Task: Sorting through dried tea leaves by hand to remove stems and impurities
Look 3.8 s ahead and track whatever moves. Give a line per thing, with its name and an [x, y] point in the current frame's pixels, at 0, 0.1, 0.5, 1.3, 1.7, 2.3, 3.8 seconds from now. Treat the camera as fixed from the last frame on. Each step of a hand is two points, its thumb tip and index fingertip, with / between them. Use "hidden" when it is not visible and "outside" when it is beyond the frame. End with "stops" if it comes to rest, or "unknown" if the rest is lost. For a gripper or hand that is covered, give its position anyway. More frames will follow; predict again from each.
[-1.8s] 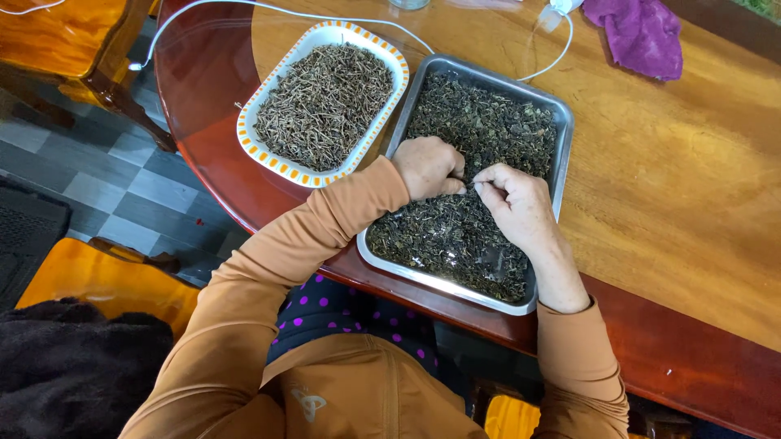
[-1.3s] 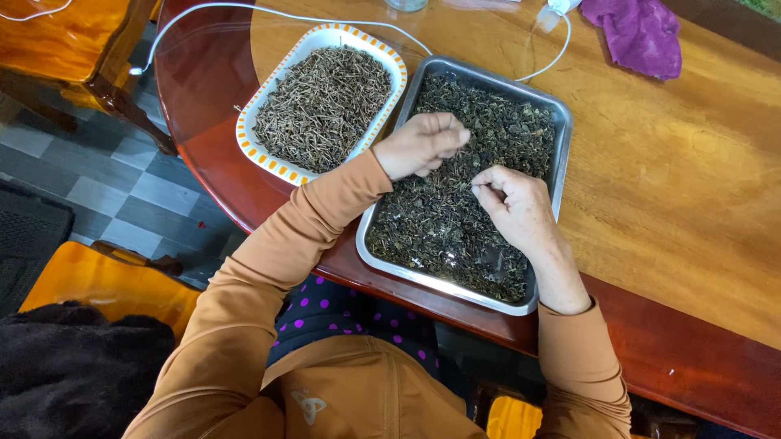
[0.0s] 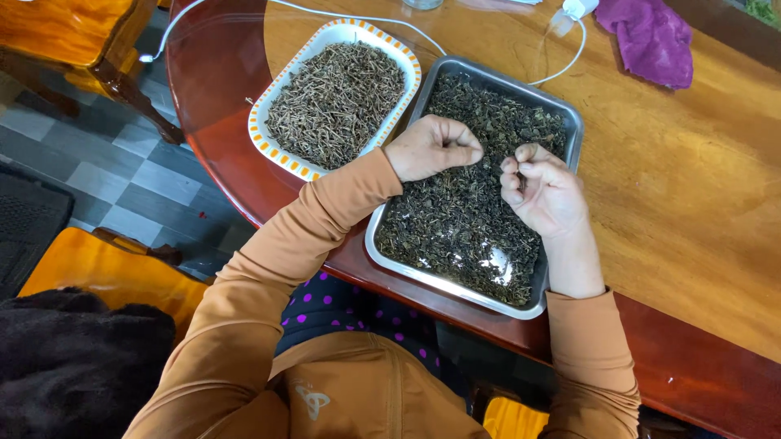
left hand: [479, 153]/[485, 151] [481, 137]/[484, 139] outside/[358, 16] [385, 42]/[390, 32] [366, 220]/[364, 216] [365, 208]/[360, 205] [357, 209]/[346, 215]
right hand: [521, 170]/[519, 158] [519, 170]/[515, 158] [478, 64]/[451, 76] [521, 129]/[517, 123] [534, 151]/[537, 143] [539, 151]/[539, 147] [527, 156]/[530, 152]

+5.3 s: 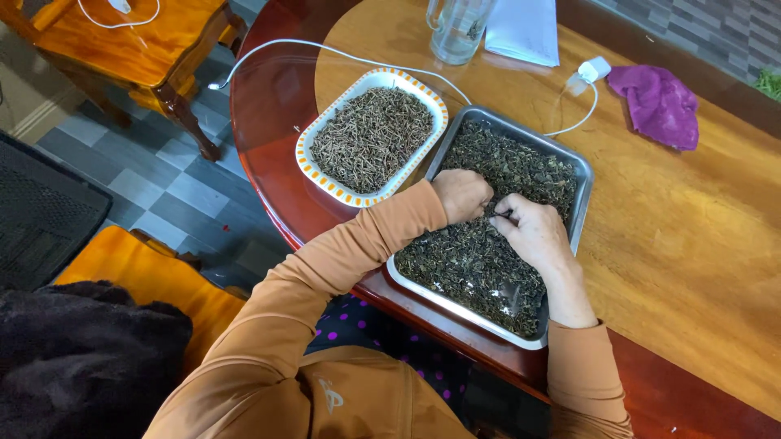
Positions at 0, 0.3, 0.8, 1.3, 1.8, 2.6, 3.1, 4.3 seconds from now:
left hand: [482, 210]/[477, 206] [483, 213]/[479, 207] [497, 191]/[495, 188] [473, 188]/[476, 189] [509, 180]/[523, 176] [498, 214]/[495, 212] [508, 179]/[500, 180] [489, 198]/[485, 199]
right hand: [496, 222]/[497, 210] [513, 199]/[511, 195] [531, 189]/[529, 188] [514, 209]/[511, 226] [557, 183]/[532, 199] [520, 207]/[517, 200] [505, 221]/[500, 215] [553, 199]/[556, 193]

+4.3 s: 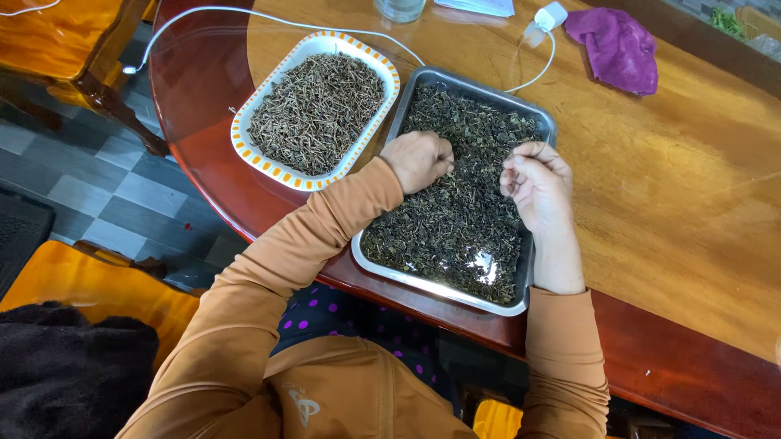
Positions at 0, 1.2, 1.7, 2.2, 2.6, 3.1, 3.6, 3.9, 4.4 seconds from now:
left hand: [451, 166]/[447, 167] [465, 140]/[457, 144] [451, 129]/[461, 128] [458, 135]/[461, 138] [452, 202]/[452, 189] [457, 160]/[459, 160] [457, 156]/[460, 152] [459, 152]/[465, 151] [467, 170]/[473, 163]
right hand: [514, 160]/[517, 153] [501, 164]/[500, 167] [475, 191]/[476, 185] [500, 172]/[500, 167] [466, 196]/[463, 186] [473, 182]/[470, 176] [459, 183]/[455, 178] [470, 166]/[468, 167] [467, 175]/[465, 175]

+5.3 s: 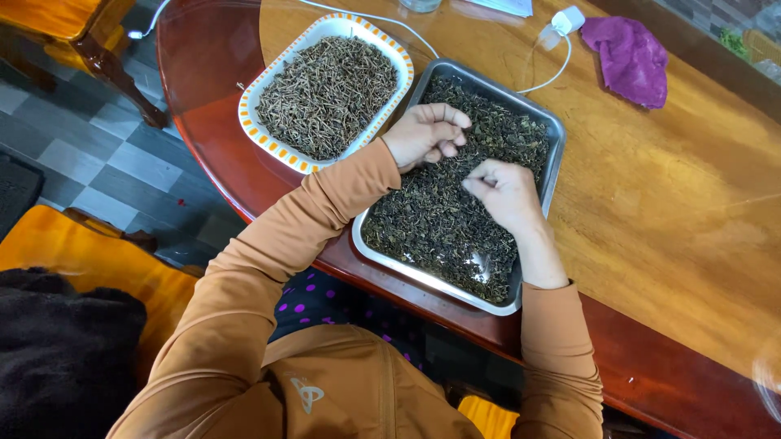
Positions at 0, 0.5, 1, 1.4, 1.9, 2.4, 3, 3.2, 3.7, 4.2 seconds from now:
left hand: [459, 132]/[466, 125] [463, 175]/[457, 160] [475, 159]/[472, 156] [471, 139]/[467, 149] [470, 130]/[477, 136] [459, 172]/[462, 168] [456, 169]/[454, 170] [464, 163]/[458, 163] [471, 124]/[474, 122] [442, 169]/[445, 162]
right hand: [467, 183]/[467, 179] [503, 159]/[501, 162] [516, 163]/[508, 159] [484, 185]/[486, 181] [480, 185]/[483, 178] [506, 168]/[506, 167] [496, 186]/[493, 180] [479, 193]/[476, 184] [513, 169]/[512, 164] [519, 170]/[511, 159]

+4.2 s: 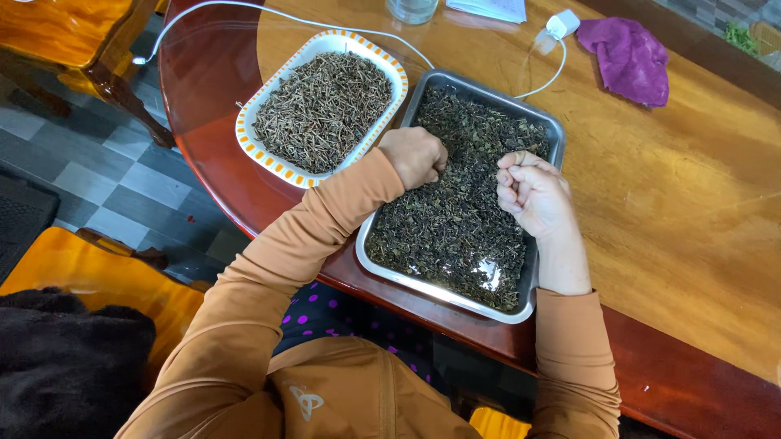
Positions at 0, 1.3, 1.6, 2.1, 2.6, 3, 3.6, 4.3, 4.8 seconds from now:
left hand: [436, 175]/[440, 169] [450, 174]/[452, 169] [447, 190]/[453, 185] [468, 171]/[473, 167] [467, 133]/[470, 134] [470, 153]/[474, 147] [452, 168]/[456, 161] [449, 180]/[451, 167] [446, 186]/[440, 175]
right hand: [512, 173]/[504, 163] [492, 175]/[485, 168] [486, 177]/[479, 172] [482, 186]/[477, 178] [490, 170]/[489, 168] [489, 171]/[490, 162] [487, 165]/[485, 158] [501, 166]/[502, 162] [490, 178]/[492, 176]

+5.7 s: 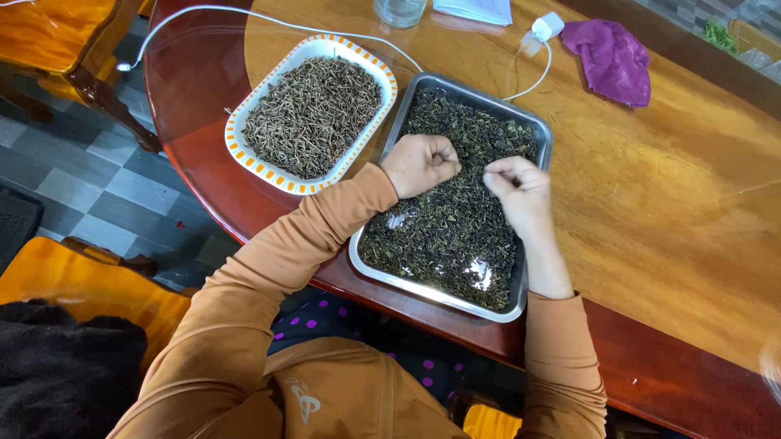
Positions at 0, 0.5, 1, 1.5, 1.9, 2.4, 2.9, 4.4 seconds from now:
left hand: [457, 166]/[456, 165] [463, 141]/[457, 150] [454, 134]/[454, 141] [391, 60]/[385, 64] [313, 29]/[314, 24] [410, 93]/[416, 89] [466, 162]/[465, 155] [421, 101]/[425, 101]
right hand: [486, 175]/[486, 166] [475, 185]/[472, 178] [512, 162]/[509, 168] [480, 100]/[456, 109] [389, 4]/[340, 25] [487, 141]/[484, 137] [493, 156]/[498, 175] [494, 182]/[490, 180]

